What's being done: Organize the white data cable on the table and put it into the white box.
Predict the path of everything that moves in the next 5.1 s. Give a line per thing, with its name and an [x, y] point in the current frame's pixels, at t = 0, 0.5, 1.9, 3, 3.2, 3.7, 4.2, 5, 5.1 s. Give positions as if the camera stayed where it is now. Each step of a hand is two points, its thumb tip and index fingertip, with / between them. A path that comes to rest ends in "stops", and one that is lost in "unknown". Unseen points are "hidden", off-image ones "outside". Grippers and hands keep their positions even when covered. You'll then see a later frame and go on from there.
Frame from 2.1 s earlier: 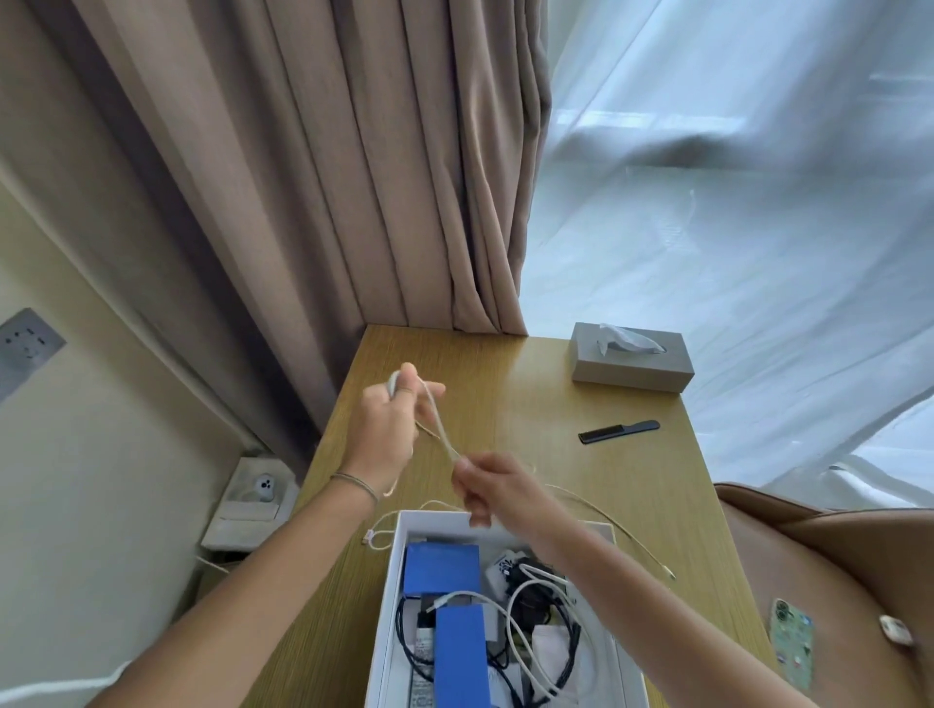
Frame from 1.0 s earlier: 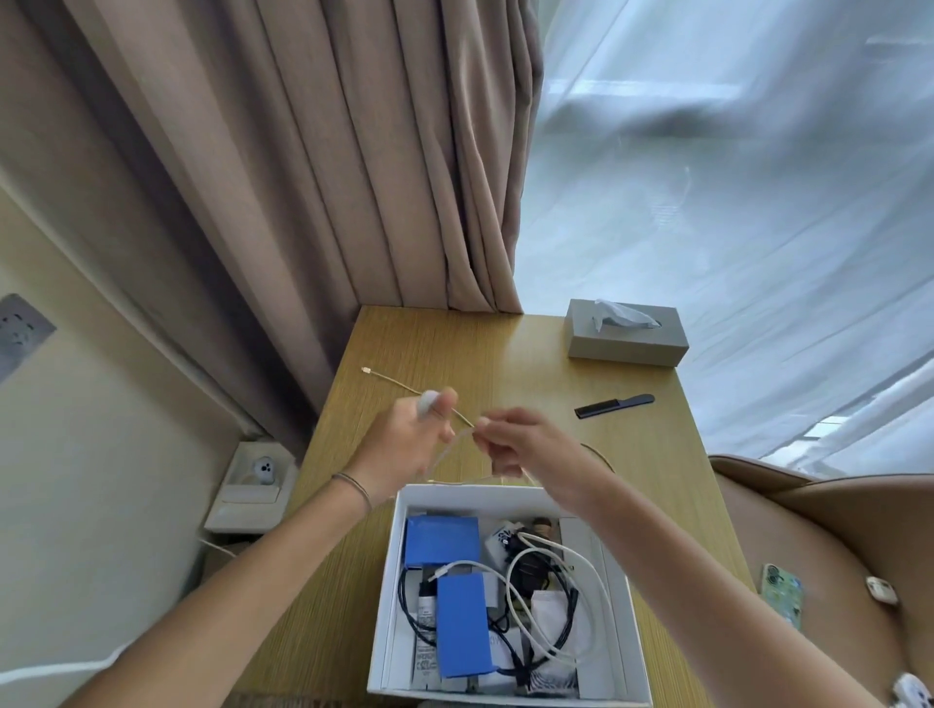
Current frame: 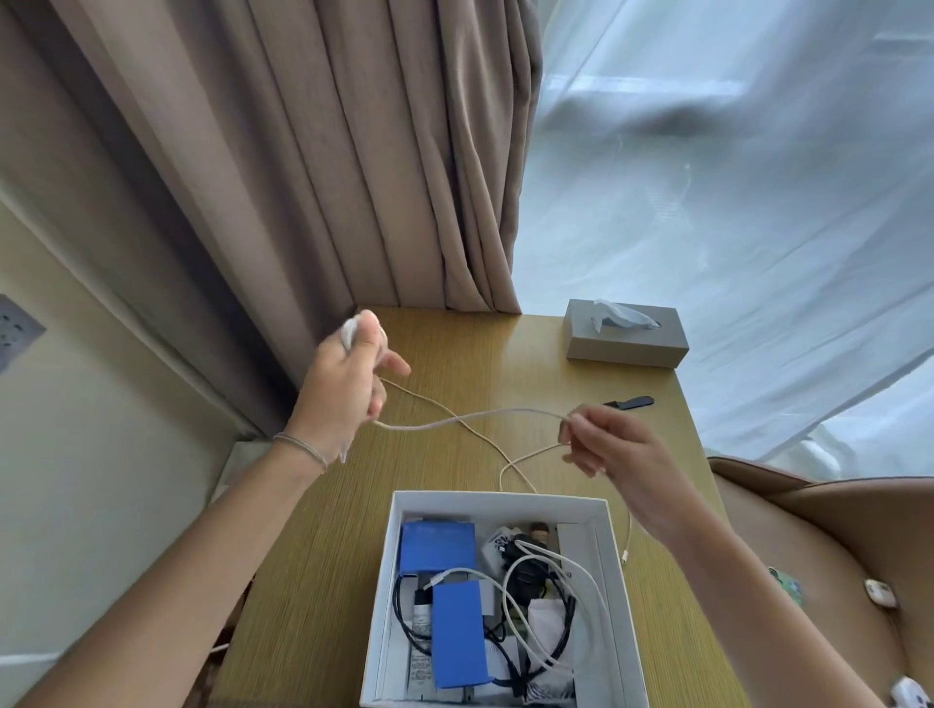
white data cable: [401, 426] [496, 433] [452, 624] [430, 570] stops
cream-white data cable: [504, 455] [504, 455] [504, 455] [504, 426] [525, 455] [528, 420] [541, 369] [485, 363] [482, 362]
left hand: [367, 306]/[380, 353] [543, 454]/[530, 454] [494, 531]/[476, 513] [516, 457]/[511, 459] [512, 462]/[508, 464] [523, 437]/[512, 443] [527, 351]/[519, 378] [387, 247]/[420, 273] [358, 256]/[389, 286]
right hand: [570, 423]/[558, 446] [519, 394]/[499, 410] [576, 480]/[560, 476] [569, 448]/[552, 442] [572, 441]/[555, 435] [555, 417]/[543, 405] [488, 400]/[508, 344] [562, 394]/[565, 425] [605, 387]/[600, 419]

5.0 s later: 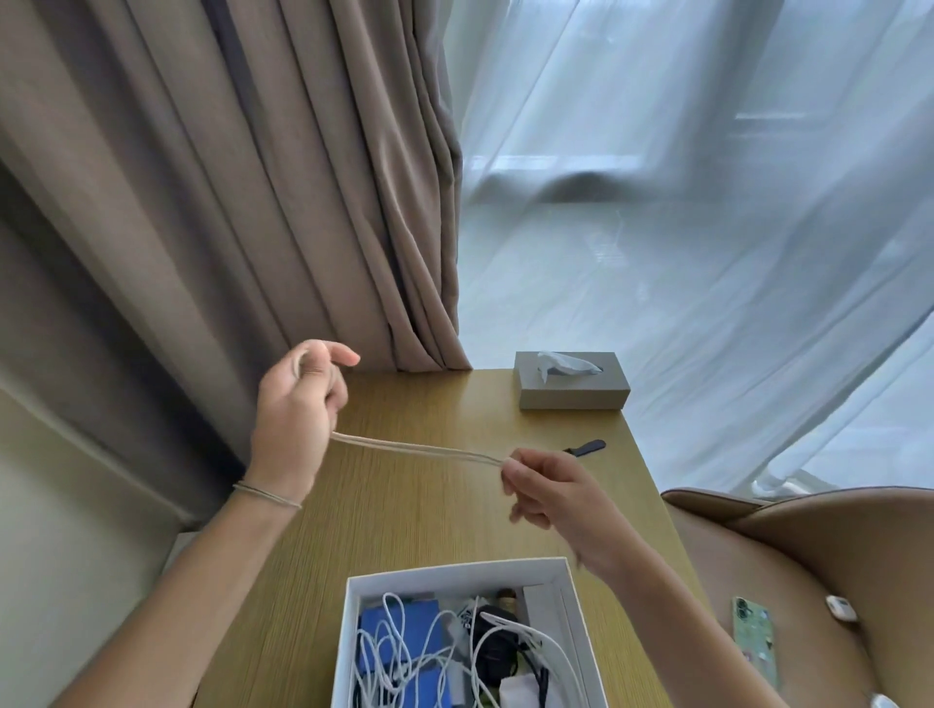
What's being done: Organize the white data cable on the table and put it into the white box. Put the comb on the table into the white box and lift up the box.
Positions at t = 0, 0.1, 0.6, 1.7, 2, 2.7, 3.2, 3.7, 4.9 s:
cream-white data cable: [416, 448] [414, 446] [468, 532] [478, 643] [487, 634] [483, 651] [472, 662] stops
black comb: [581, 450] [581, 450] [581, 450] [581, 450] [581, 450] [581, 450] [581, 450] [568, 453] [548, 493]
white open box: [467, 650] [467, 650] [467, 650] [467, 650] [467, 650] [467, 650] [467, 690] [471, 683] [476, 678]
left hand: [316, 339]/[350, 361] [288, 349]/[321, 375] [458, 450]/[487, 476] [462, 610]/[456, 624] [462, 613]/[464, 618] [337, 650]/[341, 615] [343, 645]/[341, 648] [338, 645]/[348, 689] [343, 642]/[357, 676]
right hand: [501, 463]/[506, 495] [541, 452]/[539, 484] [461, 497]/[456, 524] [520, 614]/[502, 621] [531, 624]/[516, 636] [507, 627]/[513, 623] [578, 556]/[570, 556] [566, 468]/[560, 462] [540, 472]/[540, 478]

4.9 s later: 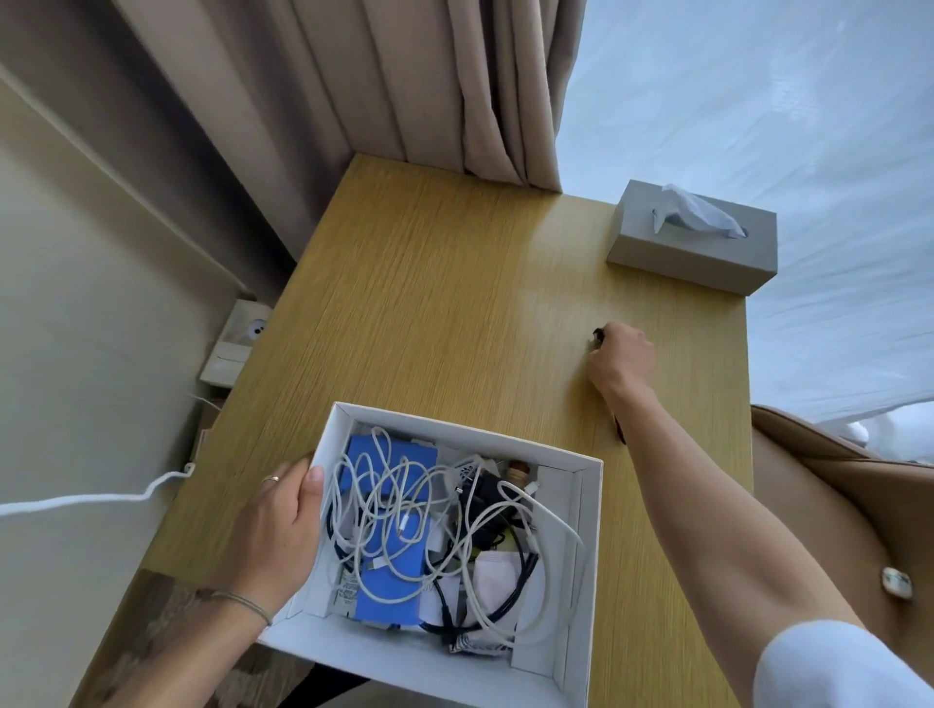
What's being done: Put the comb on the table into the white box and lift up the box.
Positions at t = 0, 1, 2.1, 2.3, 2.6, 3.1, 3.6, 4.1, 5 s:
white data cable: [378, 505] [378, 505] [374, 514] [386, 506] [412, 479] [480, 630] outside hidden hidden
cream-white data cable: [474, 511] [474, 511] [480, 511] [498, 491] [531, 500] [568, 701] outside outside outside
black comb: [606, 372] [425, 557] [444, 577] [459, 571] [466, 574] outside outside hidden hidden
white open box: [450, 552] [445, 547] [448, 542] [458, 525] [483, 527] outside outside outside hidden
left hand: [315, 467]/[324, 503] [312, 468]/[320, 496] [308, 510]/[275, 550] [324, 493]/[288, 527] [355, 456]/[309, 485] [435, 558]/[375, 579] outside outside unknown
right hand: [606, 347]/[603, 353] [449, 508]/[444, 517] [595, 551]/[609, 606] [616, 543]/[628, 597] [646, 600]/[649, 671] outside outside unknown

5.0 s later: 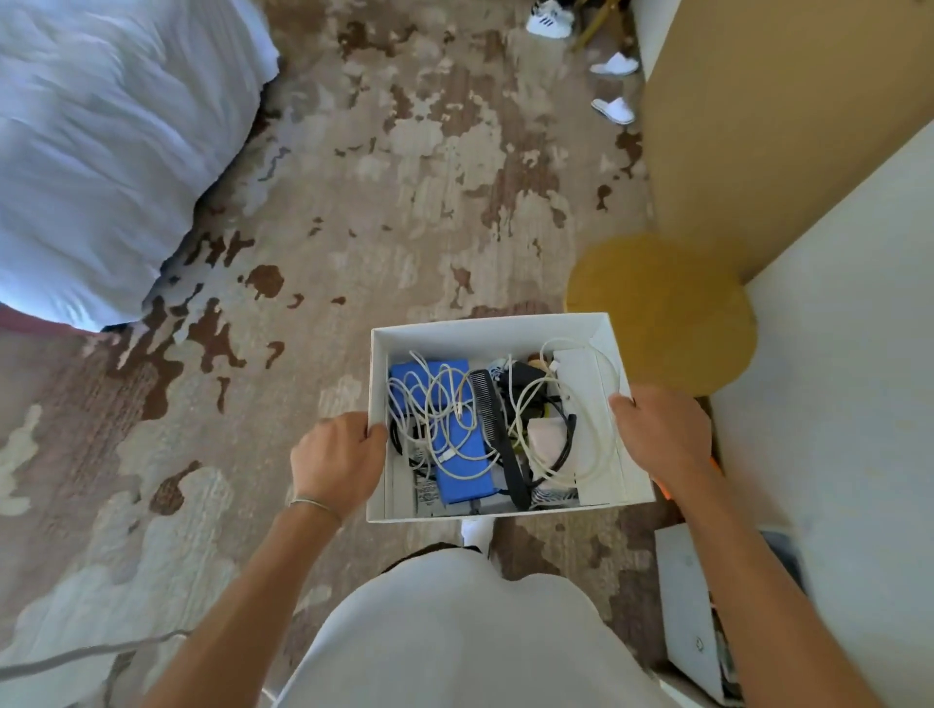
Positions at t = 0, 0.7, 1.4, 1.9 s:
white data cable: [428, 412] [587, 288] [653, 268] [657, 270]
cream-white data cable: [525, 397] [664, 303] [705, 282] [703, 286]
black comb: [501, 438] [640, 320] [692, 290] [689, 293]
white open box: [502, 418] [647, 307] [694, 284] [689, 287]
left hand: [370, 425]/[361, 459] [541, 282]/[533, 296] [617, 267]/[609, 278] [621, 273]/[618, 279]
right hand: [622, 394]/[641, 428] [754, 322]/[753, 349] [768, 294]/[775, 308] [754, 300]/[761, 313]

